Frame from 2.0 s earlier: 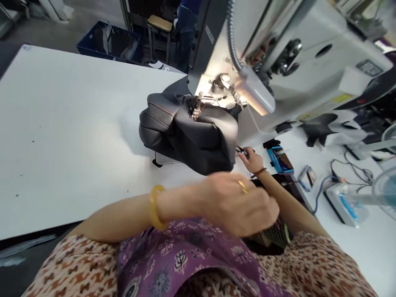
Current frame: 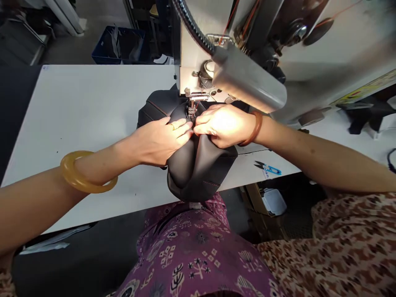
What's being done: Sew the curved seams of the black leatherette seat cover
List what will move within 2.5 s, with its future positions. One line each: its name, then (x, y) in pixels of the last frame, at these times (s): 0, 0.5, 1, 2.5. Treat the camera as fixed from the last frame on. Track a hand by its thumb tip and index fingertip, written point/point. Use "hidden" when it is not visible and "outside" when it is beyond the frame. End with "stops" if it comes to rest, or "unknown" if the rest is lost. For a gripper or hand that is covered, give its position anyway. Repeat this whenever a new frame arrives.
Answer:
black leatherette seat cover: (193, 150) (185, 146) (187, 133) (192, 139)
left hand: (180, 151)/(190, 139) (168, 144)/(184, 140) (170, 143)/(189, 140) (170, 152)/(172, 134)
right hand: (206, 136)/(195, 137) (214, 132)/(201, 139) (213, 127)/(205, 134) (202, 164)/(203, 145)

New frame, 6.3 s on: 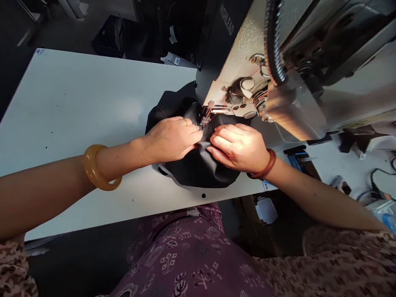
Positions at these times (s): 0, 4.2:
left hand: (195, 141)/(196, 138) (188, 149)/(198, 139)
right hand: (206, 148)/(212, 144) (219, 156)/(212, 156)

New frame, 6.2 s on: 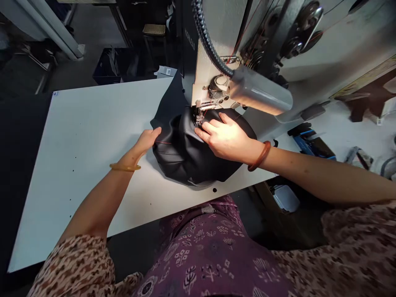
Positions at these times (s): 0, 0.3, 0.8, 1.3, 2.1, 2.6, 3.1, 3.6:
black leatherette seat cover: (192, 144) (174, 133) (173, 124) (174, 125) (174, 123) (176, 122) (175, 122) (171, 124)
left hand: (161, 129)/(160, 140) (156, 158)/(148, 176) (191, 133)/(193, 137) (193, 135)/(194, 135) (191, 136)/(194, 133) (193, 138)/(196, 131) (192, 139)/(197, 133) (192, 139)/(198, 134)
right hand: (207, 138)/(197, 130) (215, 137)/(202, 132) (213, 136)/(204, 135) (213, 131)/(206, 134) (210, 138)/(204, 138) (209, 132)/(204, 132) (207, 140)/(205, 134) (209, 134)/(203, 131)

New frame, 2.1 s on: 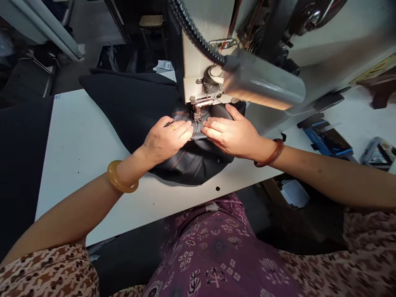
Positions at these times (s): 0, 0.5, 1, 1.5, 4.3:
left hand: (189, 135)/(192, 131) (191, 136)/(195, 129) (190, 138)/(196, 131) (191, 138)/(197, 132) (209, 146)/(201, 135)

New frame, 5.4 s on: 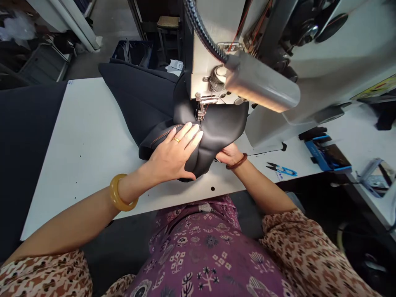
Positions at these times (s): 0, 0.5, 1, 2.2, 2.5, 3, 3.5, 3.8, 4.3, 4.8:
left hand: (195, 175)/(201, 135) (193, 160)/(204, 136) (191, 150)/(203, 131) (184, 146)/(201, 131) (182, 144)/(200, 130) (182, 138)/(201, 130) (187, 134)/(203, 125) (187, 155)/(202, 140) (183, 150)/(204, 142) (183, 144)/(204, 138)
right hand: (205, 130)/(197, 132) (209, 135)/(200, 133) (212, 136)/(208, 130) (214, 125)/(217, 117) (214, 123)/(215, 117) (213, 119)/(213, 120) (211, 114)/(212, 111) (206, 145)/(205, 144) (213, 127)/(219, 139) (214, 118)/(221, 132)

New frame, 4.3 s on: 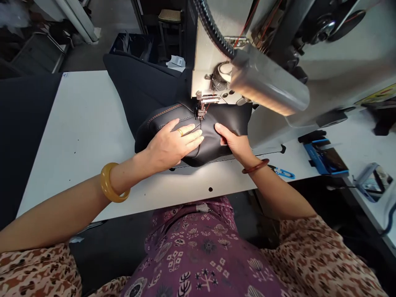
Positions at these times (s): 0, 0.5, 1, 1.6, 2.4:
black leatherette seat cover: (179, 114) (178, 111) (177, 110) (174, 119) (158, 140)
left hand: (181, 149)/(203, 142) (181, 143)/(203, 137) (183, 137)/(201, 136) (158, 151)/(145, 135) (110, 130)/(105, 137)
right hand: (213, 126)/(219, 139) (214, 117)/(221, 132) (213, 110)/(221, 123) (242, 147)/(240, 148) (199, 147)/(191, 139)

